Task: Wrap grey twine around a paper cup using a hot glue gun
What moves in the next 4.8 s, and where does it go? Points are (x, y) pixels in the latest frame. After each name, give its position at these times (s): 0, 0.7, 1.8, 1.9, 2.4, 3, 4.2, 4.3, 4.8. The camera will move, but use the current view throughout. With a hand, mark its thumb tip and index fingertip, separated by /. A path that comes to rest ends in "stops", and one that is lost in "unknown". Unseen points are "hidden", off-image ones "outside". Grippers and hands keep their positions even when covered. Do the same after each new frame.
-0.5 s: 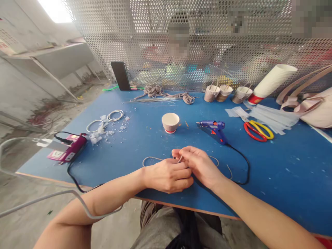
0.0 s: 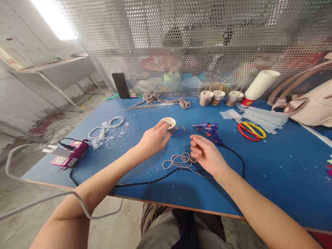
red and white paper cup partly wrapped in twine: (169, 125) (177, 138) (173, 141) (173, 142) (176, 144) (171, 136) stops
blue hot glue gun: (209, 129) (209, 129) (209, 129) (209, 129) (209, 129) (209, 129) (197, 154) stops
left hand: (169, 134)/(172, 131) (169, 140)/(169, 139) (174, 140)/(169, 141) (174, 140)/(171, 141) (175, 147)/(174, 142) (172, 140)/(168, 137) (172, 144)/(170, 141) stops
right hand: (193, 138)/(192, 138) (187, 143)/(187, 146) (191, 151)/(180, 147) (191, 152)/(177, 148) (193, 149)/(179, 144) (224, 142)/(219, 133) (193, 159)/(196, 158) stops

